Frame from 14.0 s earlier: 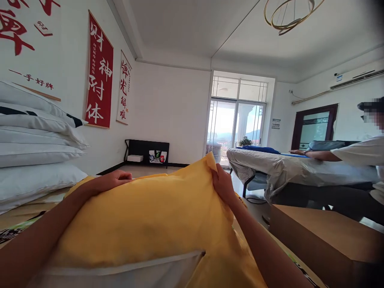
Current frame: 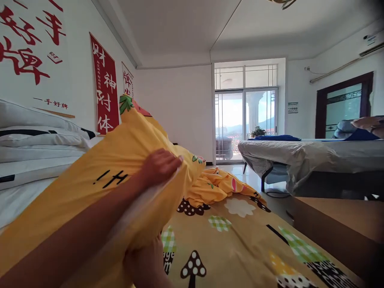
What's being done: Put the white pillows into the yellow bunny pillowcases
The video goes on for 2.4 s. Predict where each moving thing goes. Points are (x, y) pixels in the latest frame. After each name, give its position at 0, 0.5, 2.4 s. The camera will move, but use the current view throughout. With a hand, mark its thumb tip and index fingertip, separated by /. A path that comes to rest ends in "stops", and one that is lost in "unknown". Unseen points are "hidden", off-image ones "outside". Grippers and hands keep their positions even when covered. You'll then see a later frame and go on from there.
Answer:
white pillow in yellow bunny pillowcase: (114, 196) (152, 207) (158, 249)
left hand: (177, 161)/(177, 161) (226, 250)/(220, 250) (125, 184)/(121, 189)

